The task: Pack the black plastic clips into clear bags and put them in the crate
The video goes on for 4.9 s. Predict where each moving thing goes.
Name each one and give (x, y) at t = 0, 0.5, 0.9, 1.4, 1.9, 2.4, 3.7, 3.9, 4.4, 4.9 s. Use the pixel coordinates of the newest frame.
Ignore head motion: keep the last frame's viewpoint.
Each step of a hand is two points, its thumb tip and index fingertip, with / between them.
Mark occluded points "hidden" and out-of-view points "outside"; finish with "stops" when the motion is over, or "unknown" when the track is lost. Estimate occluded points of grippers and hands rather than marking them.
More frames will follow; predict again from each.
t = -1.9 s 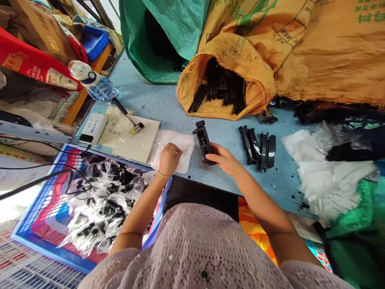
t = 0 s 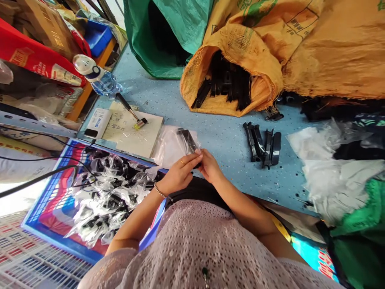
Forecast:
black plastic clip: (189, 144) (113, 176) hidden hidden hidden hidden hidden hidden hidden hidden
black plastic clip: (254, 142) (254, 142) (254, 142) (248, 139) (188, 137) (194, 150) hidden hidden hidden hidden
black plastic clip: (272, 149) (272, 149) (272, 149) (272, 149) (272, 149) (272, 149) (272, 149) (244, 146) (202, 132) (187, 148)
clear plastic bag: (187, 144) (117, 179) hidden hidden hidden hidden hidden hidden hidden hidden
clear plastic bag: hidden hidden hidden (178, 146) (177, 148) (190, 147) hidden hidden hidden hidden
left hand: (189, 168)/(201, 155) (118, 180)/(121, 175) unknown
right hand: (197, 150)/(198, 155) (190, 166)/(187, 166) (233, 151)/(228, 147) (254, 148)/(256, 142) (189, 149)/(187, 149) (196, 159)/(192, 160) (277, 144)/(264, 143) (246, 157)/(247, 148) (197, 147)/(190, 146) (194, 163)/(192, 148)

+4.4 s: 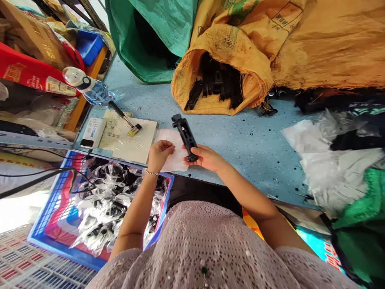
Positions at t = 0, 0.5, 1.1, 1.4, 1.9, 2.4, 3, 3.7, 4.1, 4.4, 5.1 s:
black plastic clip: (186, 138) (177, 154) (168, 160) (128, 207) (89, 176) hidden hidden hidden hidden hidden hidden
black plastic clip: (194, 95) (194, 95) (194, 95) (194, 95) (194, 95) (194, 95) (204, 97) (222, 149) (219, 146) (231, 157) (256, 164)
black plastic clip: (267, 110) (267, 110) (267, 110) (267, 110) (267, 110) (267, 110) (267, 110) (267, 110) (267, 110) (266, 108) (227, 146)
clear plastic bag: (173, 149) (174, 149) (178, 148) (159, 182) (94, 177) hidden hidden hidden hidden hidden hidden
left hand: (173, 147)/(171, 146) (162, 152)/(168, 138) (186, 172)/(190, 158) (158, 207)/(156, 183) (100, 175)/(95, 172) (168, 176)/(171, 172) (202, 106)/(199, 91) (229, 146)/(221, 130) (220, 138)/(219, 138) (229, 154)/(222, 143) (228, 135)/(226, 129)
right hand: (191, 149)/(184, 148) (191, 165)/(187, 150) (190, 175)/(184, 157) (172, 212)/(156, 203) (181, 181)/(177, 176) (198, 164)/(195, 162) (231, 128)/(226, 126) (228, 140)/(228, 139) (216, 158)/(220, 163) (268, 113)/(271, 104) (240, 140)/(237, 139)

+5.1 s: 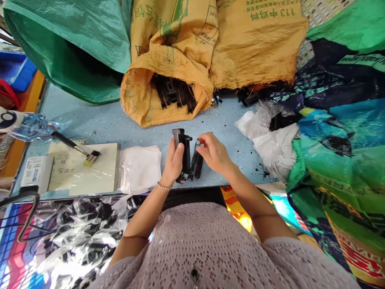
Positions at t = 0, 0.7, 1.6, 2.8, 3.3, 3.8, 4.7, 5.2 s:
black plastic clip: (182, 154) (189, 160) (201, 155) stops
black plastic clip: hidden (218, 99) (180, 155) (189, 164) stops
black plastic clip: hidden hidden hidden (188, 103) (174, 156) (164, 154) (178, 163) (178, 163)
black plastic clip: hidden hidden hidden hidden hidden hidden (176, 95) (175, 152)
left hand: (182, 143)/(184, 137) (185, 149)/(182, 142) (183, 146)/(181, 137) (179, 149)/(177, 142) (176, 142)/(178, 137) (167, 147)/(165, 144) (174, 148)/(173, 142) (180, 149)/(170, 134)
right hand: (195, 145)/(195, 144) (220, 111)/(218, 107) (196, 149)/(192, 144) (192, 114)/(195, 114) (181, 137)/(184, 140) (179, 157)/(184, 165) (177, 95)/(177, 103) (175, 132)/(182, 140)

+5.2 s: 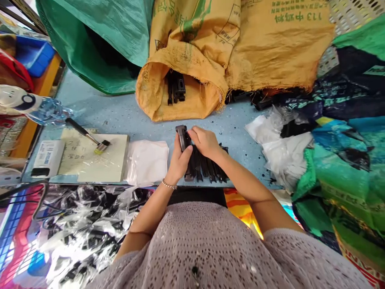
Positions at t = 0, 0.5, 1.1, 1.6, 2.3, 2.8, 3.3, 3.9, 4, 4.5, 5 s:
black plastic clip: (189, 160) (189, 160) (189, 160) (189, 160) (189, 160) (189, 160) (189, 160) (189, 160) (189, 160) (192, 159) (176, 162)
black plastic clip: (185, 149) (177, 159) (191, 155) (168, 151) (153, 151) (156, 171) (163, 155) hidden hidden hidden hidden
clear plastic bag: hidden hidden hidden (148, 162) (149, 163) (150, 161) (161, 153) hidden hidden hidden hidden
left hand: (191, 145)/(181, 130) (182, 154)/(177, 144) (181, 155)/(182, 145) (152, 160)/(146, 161) (149, 164)/(139, 165) (133, 165)/(136, 151) (159, 179)/(168, 165) unknown
right hand: (187, 128)/(193, 137) (204, 167)/(202, 170) (193, 175)/(192, 163) (174, 166)/(170, 163) (160, 158)/(161, 159) (165, 172)/(166, 180) (166, 167)/(168, 160) (175, 181)/(169, 173) (190, 166)/(185, 159) (196, 163)/(202, 158) (186, 168)/(182, 165)

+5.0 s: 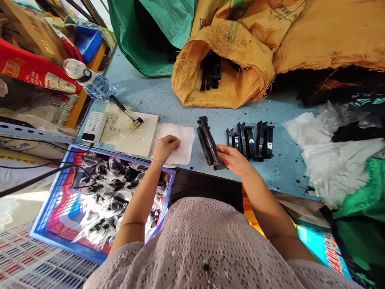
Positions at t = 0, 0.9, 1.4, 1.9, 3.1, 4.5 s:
black plastic clip: (233, 141) (233, 141) (233, 141) (232, 149) (195, 144) hidden
black plastic clip: (209, 144) (185, 150) (142, 200) (134, 181) hidden hidden
clear plastic bag: (176, 144) (178, 144) (146, 202) (136, 183) hidden hidden
left hand: (180, 142)/(177, 143) (170, 154)/(181, 139) (143, 201)/(153, 186) (138, 177)/(132, 184) (165, 145)/(173, 136) unknown
right hand: (213, 154)/(207, 152) (189, 155)/(189, 158) (204, 159)/(199, 155) (234, 158)/(238, 145) (197, 156)/(193, 149) (248, 148)/(252, 143)

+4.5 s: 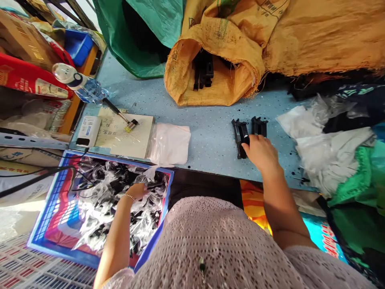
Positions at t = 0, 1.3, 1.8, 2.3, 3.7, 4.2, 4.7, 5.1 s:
black plastic clip: (259, 130) (259, 130) (259, 130) (242, 135) (162, 155) (136, 177) hidden hidden
black plastic clip: (241, 138) (184, 153) (159, 189) hidden hidden hidden hidden hidden
clear plastic bag: (170, 144) (172, 143) (154, 187) hidden hidden hidden hidden hidden
clear plastic bag: hidden hidden hidden (170, 143) (167, 151) (140, 178) hidden hidden
right hand: (243, 143)/(246, 139) (190, 158)/(187, 159) (209, 156)/(205, 149) (244, 143)/(241, 143) (181, 170)/(178, 164) (191, 157)/(189, 156) (206, 126)/(204, 124) (205, 69)/(209, 62)

